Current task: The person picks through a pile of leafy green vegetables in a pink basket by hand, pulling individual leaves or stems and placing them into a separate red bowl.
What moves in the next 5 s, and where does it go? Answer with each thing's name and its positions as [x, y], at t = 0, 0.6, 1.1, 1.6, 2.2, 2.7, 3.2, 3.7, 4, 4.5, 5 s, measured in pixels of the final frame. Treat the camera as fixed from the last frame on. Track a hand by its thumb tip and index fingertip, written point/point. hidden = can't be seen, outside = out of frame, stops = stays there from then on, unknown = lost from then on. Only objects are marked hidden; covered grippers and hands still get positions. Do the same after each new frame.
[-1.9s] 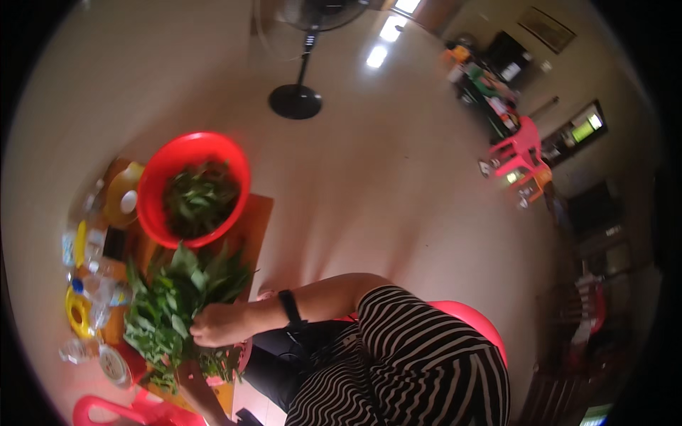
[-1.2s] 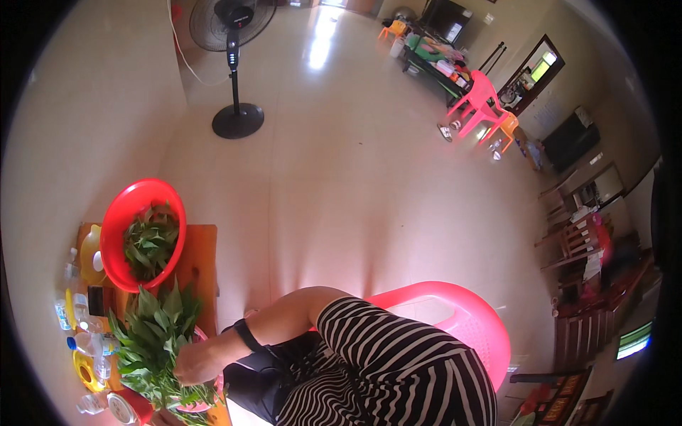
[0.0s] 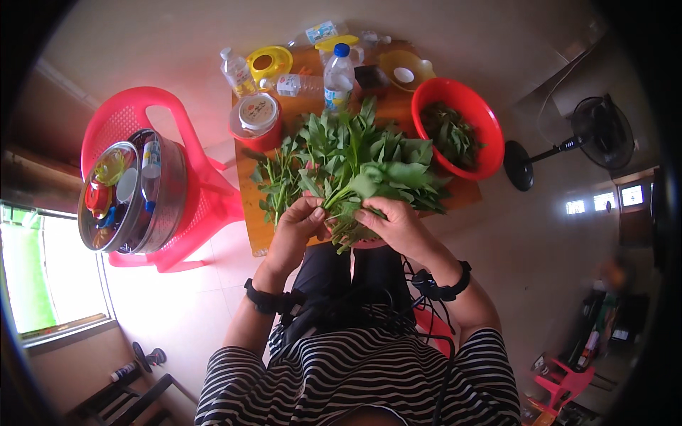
leafy green vegetable stem: [362, 185] [335, 218] [352, 231] [350, 241] [345, 229] [308, 216] [314, 218] [280, 175] [285, 172] [285, 172] hidden
handful of plucked green leaves: hidden hidden hidden hidden [375, 239] [472, 148] [459, 141] hidden hidden hidden hidden
left hand: [322, 211]/[327, 205] [331, 222]/[336, 212] [331, 229]/[337, 222] [329, 227]/[333, 228] [332, 218]/[330, 228] [326, 228]/[331, 235] [314, 221]/[320, 227] [278, 182]/[278, 181] [281, 192]/[276, 183] [325, 211]/[325, 203] [287, 211]/[299, 220]
right hand: [358, 215]/[358, 209] [389, 199]/[380, 208] [367, 217]/[362, 248] [365, 240]/[359, 247] [369, 211]/[371, 217] [492, 123]/[488, 121] [468, 131]/[478, 118] [366, 205]/[359, 200] [356, 204]/[356, 203] [375, 203]/[375, 169] [404, 183]/[397, 161]

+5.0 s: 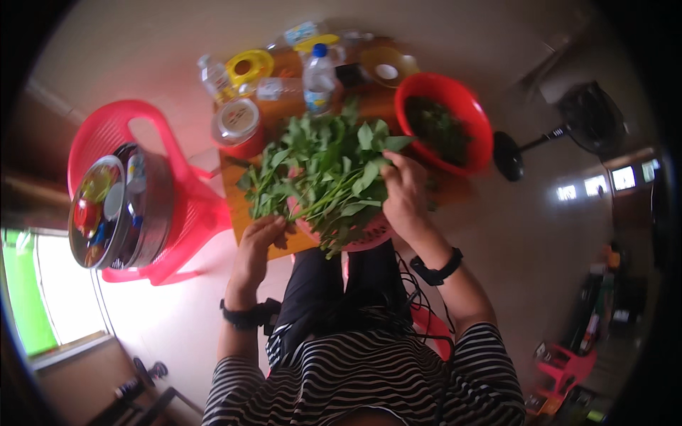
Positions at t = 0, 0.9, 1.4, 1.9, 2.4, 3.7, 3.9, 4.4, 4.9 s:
leafy green vegetable stem: [314, 202] [305, 178] [300, 179] [291, 170] [339, 198] [322, 231] [325, 217] [312, 229] [318, 249]
left hand: [275, 220]/[288, 227] [280, 202]/[284, 199] [256, 239]/[255, 229] [239, 214]/[236, 204] [291, 236]/[297, 244] [307, 236]/[317, 238] [306, 238]/[316, 237] [307, 235]/[315, 233] [310, 238]/[322, 235]
right hand: [391, 182]/[383, 161] [323, 206]/[326, 195] [319, 204]/[321, 199] [326, 209]/[330, 208] [361, 216]/[354, 206] [350, 243]/[349, 259] [351, 232]/[345, 252] [347, 225]/[339, 252] [333, 245]/[323, 252]

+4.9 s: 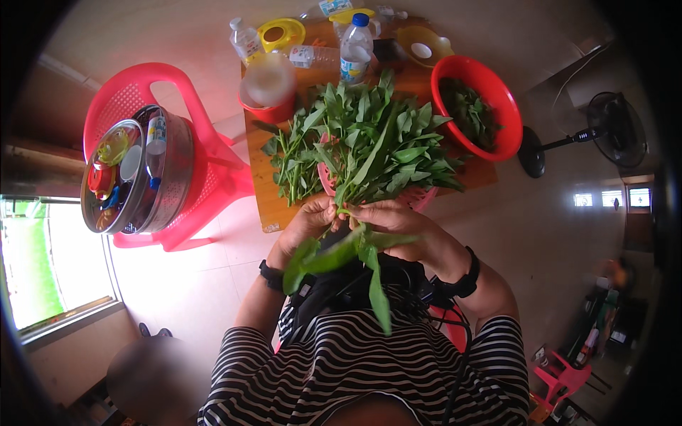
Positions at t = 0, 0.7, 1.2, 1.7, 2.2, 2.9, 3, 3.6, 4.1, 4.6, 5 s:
leafy green vegetable stem: [343, 218] [360, 191] [319, 152] [353, 167] [374, 184] [327, 173] [321, 167] [275, 159] [265, 187] [294, 191] [314, 202]
handful of plucked green leaves: hidden [381, 256] [482, 100] hidden hidden hidden hidden hidden hidden hidden hidden
left hand: [335, 207]/[347, 205] [329, 197]/[333, 203] [300, 194]/[303, 196] [329, 201]/[336, 207] [334, 218]/[342, 223] [284, 202]/[290, 204] [280, 201]/[285, 206] [261, 206]/[269, 214] [265, 223]/[274, 232] [280, 223]/[289, 230] [288, 215]/[295, 213]
right hand: [360, 215]/[349, 222] [379, 211]/[386, 205] [481, 91]/[484, 89] [450, 128]/[432, 127] [460, 123]/[433, 96] [431, 196]/[424, 190] [429, 197]/[424, 193] [404, 105]/[395, 94] [314, 139]/[314, 138] [318, 159]/[306, 143] [366, 176]/[361, 176]

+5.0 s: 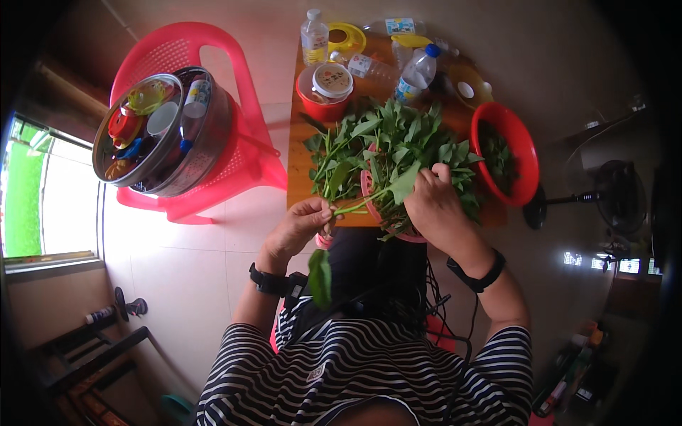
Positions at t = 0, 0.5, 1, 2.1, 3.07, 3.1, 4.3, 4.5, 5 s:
leafy green vegetable stem: [357, 204] [370, 221] [356, 209] [359, 220] [312, 141] [312, 133] hidden hidden hidden
handful of plucked green leaves: hidden hidden [410, 235] [386, 257] [466, 192] [461, 194] hidden hidden hidden
left hand: [327, 212]/[333, 212] [344, 218]/[344, 222] [342, 210]/[348, 214] [359, 221]/[364, 218] [312, 149]/[316, 148] [313, 146]/[317, 144] [378, 148]/[363, 152] [371, 151]/[360, 153] [370, 156]/[364, 156]
right hand: [411, 192]/[408, 191] [397, 191]/[384, 215] [404, 210]/[410, 209] [373, 232]/[378, 224] [452, 186]/[449, 181] [446, 190]/[445, 183] [415, 205]/[418, 201] [413, 215]/[417, 211] [407, 219]/[409, 208]

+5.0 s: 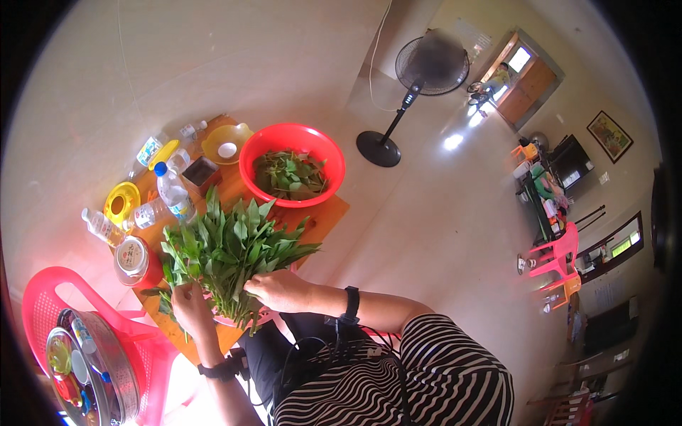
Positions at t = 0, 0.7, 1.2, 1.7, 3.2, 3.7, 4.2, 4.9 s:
leafy green vegetable stem: hidden [200, 281] [212, 282] [210, 286] [248, 307] [245, 309] [244, 315] [250, 312]
handful of plucked green leaves: hidden hidden hidden hidden [275, 269] [270, 295] [278, 277] [263, 281]
left hand: [195, 287]/[194, 289] [194, 305]/[191, 298] [213, 307]/[210, 300] [216, 306]/[213, 298] [236, 309]/[242, 308] [227, 309]/[235, 310] [233, 311]/[241, 316] [237, 316]/[246, 317]
right hand: [263, 299]/[254, 291] [260, 293]/[253, 287] [259, 294]/[253, 287] [264, 294]/[256, 286] [259, 279]/[260, 283] [253, 301]/[263, 313] [273, 271]/[271, 266] [269, 300]/[266, 297]

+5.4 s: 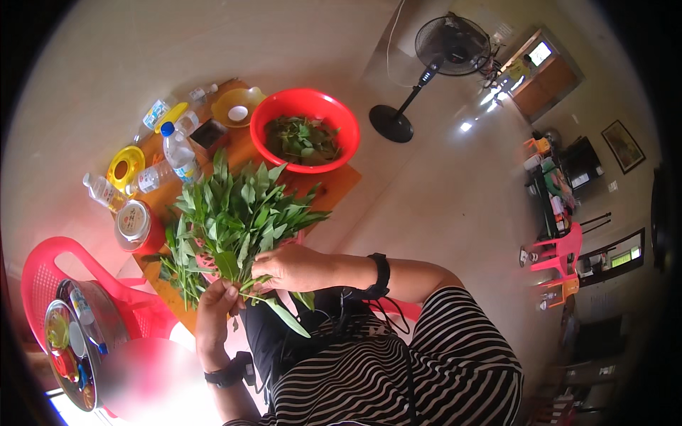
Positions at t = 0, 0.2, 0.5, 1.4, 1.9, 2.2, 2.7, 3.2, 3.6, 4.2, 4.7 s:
leafy green vegetable stem: [247, 288] [243, 283] [244, 278] [223, 291] [227, 296] [229, 283] [239, 274] [230, 265] [224, 277] [166, 285] [178, 265]
handful of plucked green leaves: [293, 285] [295, 275] [298, 262] [309, 213] [298, 285] [292, 277] [276, 258] [260, 250] [280, 201] [312, 133] [299, 131]
left hand: [234, 287]/[239, 287] [229, 288]/[236, 288] [230, 284]/[238, 284] [213, 295]/[217, 285] [225, 292]/[226, 286] [228, 285]/[228, 276] [232, 282]/[231, 278] [235, 284]/[233, 281] [230, 284]/[229, 282] [166, 290]/[162, 288] [177, 283]/[159, 273]
right hand: [261, 289]/[250, 273] [265, 280]/[258, 268] [270, 269]/[272, 262] [286, 186]/[280, 191] [258, 282]/[253, 292] [267, 282]/[258, 279] [259, 245]/[253, 236] [263, 268]/[260, 259] [262, 278]/[262, 270] [298, 114]/[296, 113] [298, 131]/[303, 113]

